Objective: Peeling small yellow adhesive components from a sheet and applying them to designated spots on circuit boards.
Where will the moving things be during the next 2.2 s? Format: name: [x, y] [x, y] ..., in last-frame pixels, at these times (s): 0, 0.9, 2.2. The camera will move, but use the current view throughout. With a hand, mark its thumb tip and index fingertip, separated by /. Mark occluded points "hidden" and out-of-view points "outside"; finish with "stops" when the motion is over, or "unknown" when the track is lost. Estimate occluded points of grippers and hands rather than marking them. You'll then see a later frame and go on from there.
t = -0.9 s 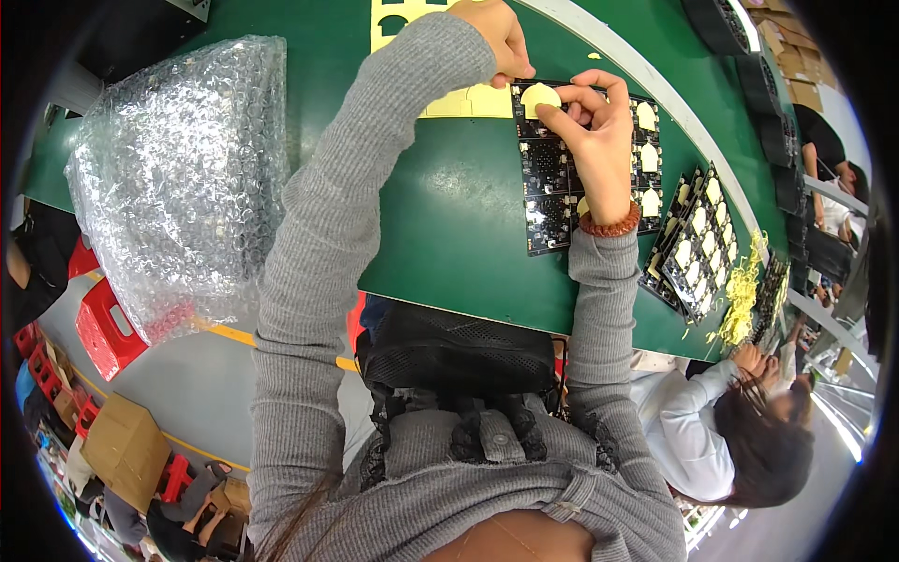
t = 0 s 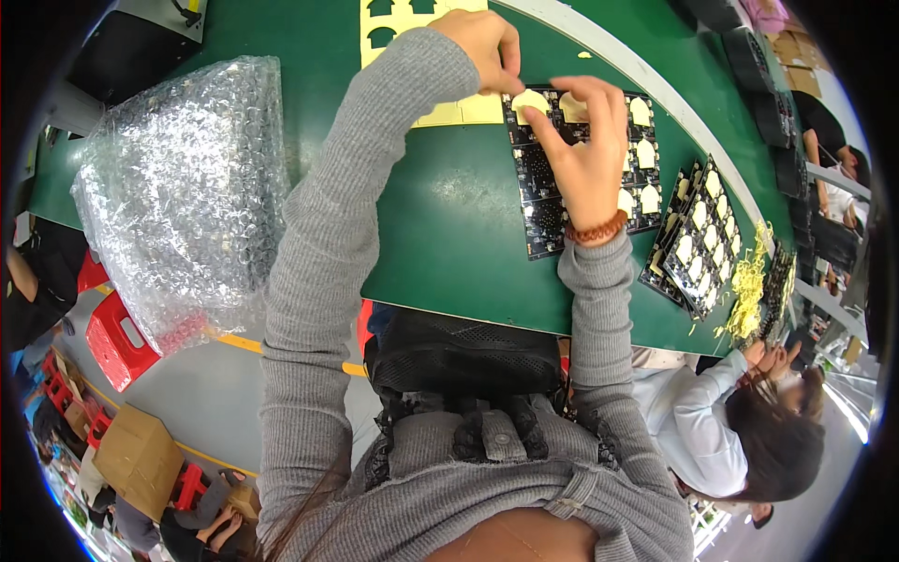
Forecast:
yellow adhesive sheet with cutouts: [430, 63] [489, 18] [599, 61]
left hand: [515, 85]/[493, 57] [522, 26]/outside [585, 42]/outside
right hand: [537, 110]/[564, 84] [543, 104]/[550, 101] [646, 94]/[637, 65]

